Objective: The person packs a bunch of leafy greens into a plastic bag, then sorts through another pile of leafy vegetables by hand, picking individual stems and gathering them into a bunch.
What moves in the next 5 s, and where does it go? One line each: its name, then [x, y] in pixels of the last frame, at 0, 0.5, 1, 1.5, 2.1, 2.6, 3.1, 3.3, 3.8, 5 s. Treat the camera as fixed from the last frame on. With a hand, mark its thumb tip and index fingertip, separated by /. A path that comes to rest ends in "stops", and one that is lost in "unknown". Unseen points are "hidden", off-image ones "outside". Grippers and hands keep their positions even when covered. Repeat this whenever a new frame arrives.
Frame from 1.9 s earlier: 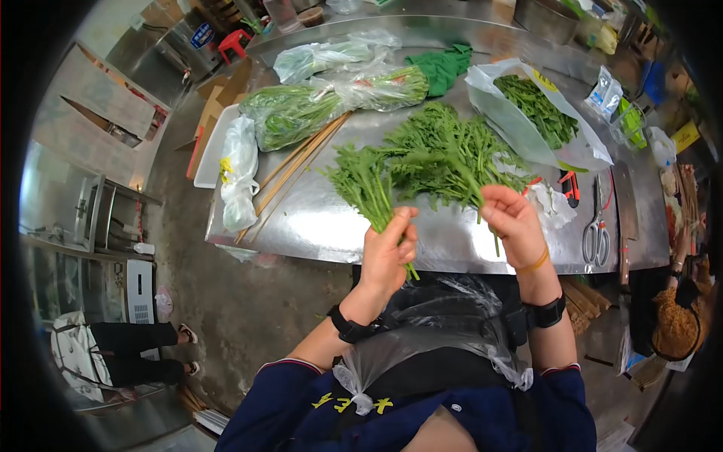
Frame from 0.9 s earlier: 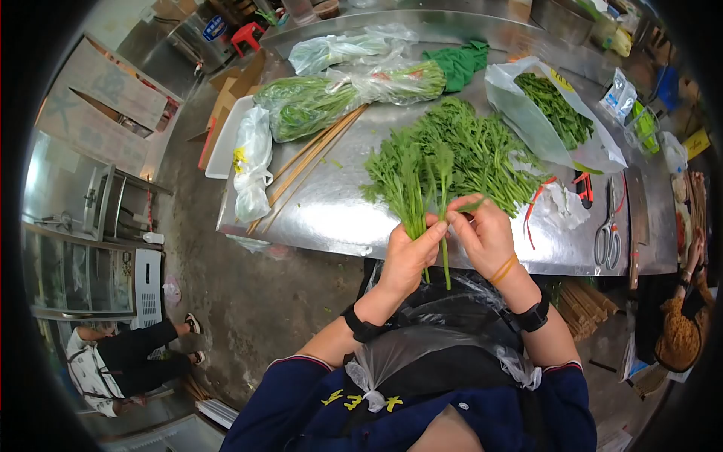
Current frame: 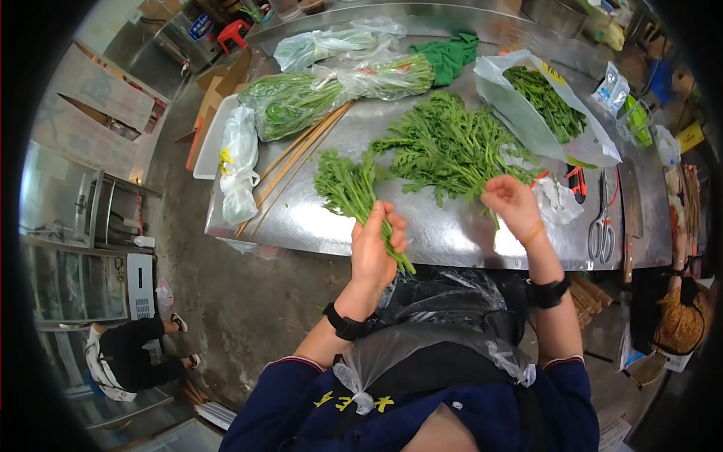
bunch of leafy greens: [359, 199] [384, 198] [380, 199] [392, 194] [363, 194] [379, 195] [390, 193] [399, 193] [393, 199] [382, 195]
leafy green stem: [470, 176] [437, 182] [465, 163] [412, 190] hidden hidden hidden hidden hidden hidden
leafy green stem: hidden hidden hidden hidden hidden [472, 167] [444, 186] [429, 195] [413, 199] hidden
left hand: [376, 201]/[389, 203] [413, 208]/[422, 207] [410, 210]/[422, 203] [411, 210]/[428, 207] [389, 206]/[401, 204] [408, 208]/[416, 205] [422, 215]/[425, 211] [425, 218]/[429, 216] [416, 218]/[423, 220] [415, 211]/[423, 210]
right hand: [494, 197]/[493, 187] [450, 210]/[451, 200] [465, 189]/[467, 185] [428, 219]/[428, 216] [479, 185]/[479, 182] [476, 182]/[475, 177] [433, 211]/[433, 199] [434, 209]/[435, 207] [515, 156]/[508, 164] [435, 209]/[431, 201]

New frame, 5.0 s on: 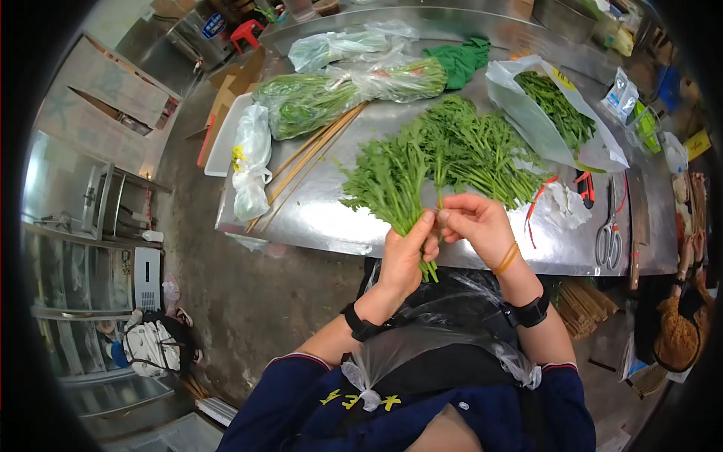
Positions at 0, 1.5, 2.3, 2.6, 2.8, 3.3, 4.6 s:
leafy green stem: hidden [488, 170] [440, 185] [439, 184] [443, 183] [444, 187] hidden
left hand: [426, 211]/[434, 210] [405, 204]/[415, 207] [437, 217]/[431, 212] [435, 219]/[432, 216] [433, 217]/[438, 213] [434, 220]/[437, 218] [406, 201]/[420, 207]
right hand: [446, 210]/[442, 202] [492, 191]/[488, 190] [440, 208]/[442, 204] [444, 204]/[442, 215] [450, 198]/[443, 210] [445, 209]/[446, 207] [452, 228]/[455, 214]

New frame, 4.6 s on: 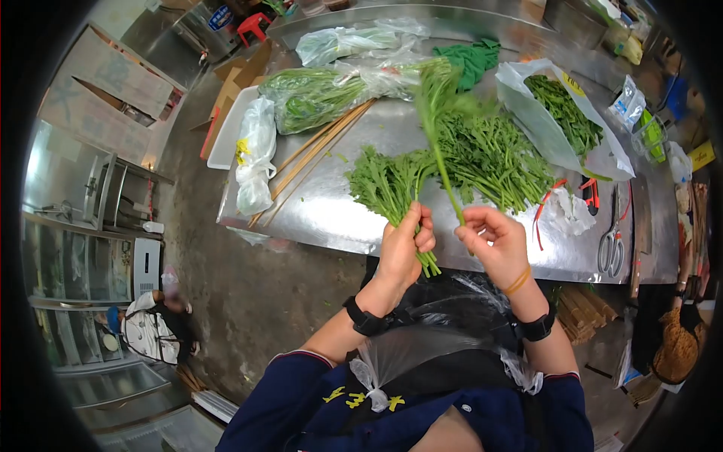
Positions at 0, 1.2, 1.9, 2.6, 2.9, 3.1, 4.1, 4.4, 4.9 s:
bunch of leafy greens: [393, 198] [366, 202] [396, 200] [373, 195] [370, 199] [375, 201] [391, 203] [404, 201] [411, 205]
left hand: [413, 202]/[427, 208] [387, 202]/[398, 204] [430, 208]/[439, 205] [400, 200]/[413, 208] [397, 202]/[408, 208] [407, 208]/[414, 205] [426, 214]/[430, 211] [436, 221]/[441, 218] [438, 226]/[445, 227]
right hand: [459, 231]/[463, 217] [498, 176]/[495, 175] [436, 223]/[438, 218] [457, 224]/[457, 217] [495, 191]/[495, 189] [493, 190]/[495, 189] [468, 208]/[463, 208] [459, 215]/[457, 209] [454, 214]/[450, 216]

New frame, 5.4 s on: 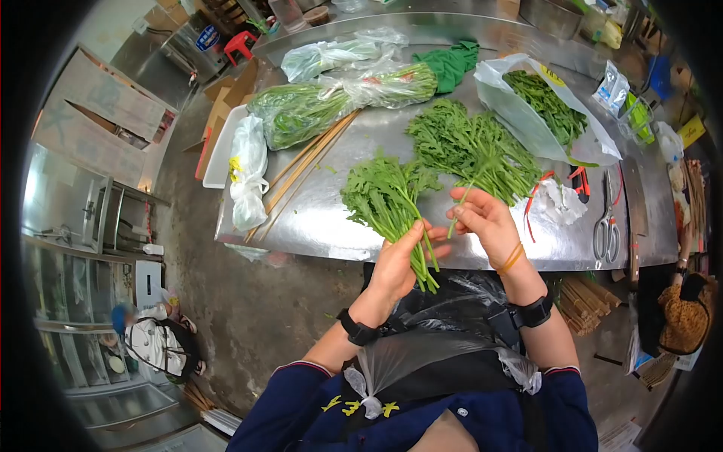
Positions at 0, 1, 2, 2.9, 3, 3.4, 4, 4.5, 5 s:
bunch of leafy greens: [390, 208] [406, 211] [378, 204] [381, 204] [379, 203] [375, 206] [390, 201] [384, 198] [360, 203]
leafy green stem: [467, 192] [444, 198] hidden hidden hidden hidden hidden hidden hidden
leafy green stem: hidden hidden hidden [478, 167] [488, 156] [461, 148] [418, 194] [410, 198] hidden
left hand: [416, 216]/[427, 218] [440, 241]/[443, 242] [404, 214]/[410, 213] [407, 208]/[414, 215] [405, 206]/[412, 213] [399, 210]/[407, 215] [416, 215]/[427, 217] [408, 213]/[421, 217] [382, 211]/[394, 219]
right hand: [461, 204]/[453, 193] [441, 169]/[439, 159] [532, 167]/[530, 162] [488, 193]/[479, 188] [498, 183]/[485, 179] [485, 190]/[465, 186] [442, 235]/[435, 220] [435, 230]/[435, 223] [450, 141]/[453, 137]

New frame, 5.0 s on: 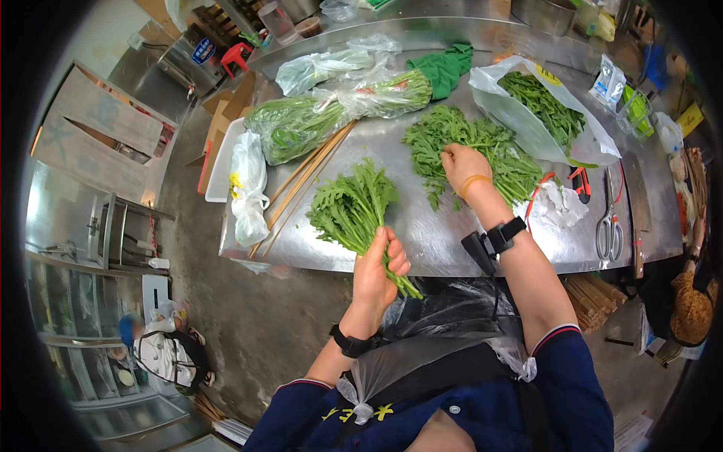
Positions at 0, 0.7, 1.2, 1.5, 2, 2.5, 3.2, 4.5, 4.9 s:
bunch of leafy greens: [358, 218] [380, 220] [372, 218] [371, 216] [363, 220] [365, 220] [382, 218] [378, 224] [373, 223]
leafy green stem: [450, 148] [422, 190] [406, 206] [402, 205] hidden hidden hidden hidden hidden
leafy green stem: hidden hidden hidden hidden hidden hidden [443, 200] [446, 216] [438, 213]
left hand: [380, 226]/[392, 233] [410, 227]/[419, 227] [411, 232]/[414, 230] [409, 232]/[413, 231] [395, 226]/[405, 228] [414, 236]/[419, 234] [425, 241]/[424, 243] [418, 240]/[415, 241] [409, 235]/[408, 238]
right hand: [446, 150]/[449, 145] [447, 240]/[445, 218] [433, 257]/[433, 246] [436, 252]/[432, 241] [493, 205]/[501, 199] [497, 184]/[502, 184] [468, 207]/[471, 201] [465, 202]/[468, 206] [480, 192]/[472, 199]

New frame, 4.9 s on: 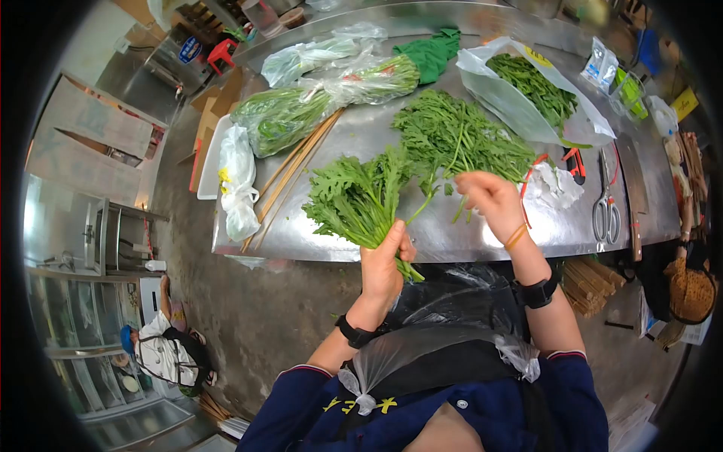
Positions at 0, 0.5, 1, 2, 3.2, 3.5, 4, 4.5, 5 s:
bunch of leafy greens: [361, 209] [373, 209] [338, 208] [371, 204] [380, 211] [341, 209] [339, 210] [365, 210] [377, 211]
leafy green stem: hidden hidden hidden hidden hidden hidden [464, 169] [440, 182] [428, 195]
left hand: [400, 221]/[399, 224] [406, 221]/[404, 227] [355, 209]/[365, 209] [399, 216]/[411, 214] [414, 231]/[416, 230] [368, 214]/[379, 219] [369, 214]/[375, 225] [395, 216]/[399, 222] [415, 230]/[415, 227]
right hand: [471, 174]/[464, 181] [450, 198]/[449, 198] [463, 153]/[470, 152] [415, 227]/[414, 226] [425, 181]/[428, 180] [520, 133]/[525, 118] [477, 178]/[481, 179] [441, 195]/[439, 197] [429, 183]/[432, 175]

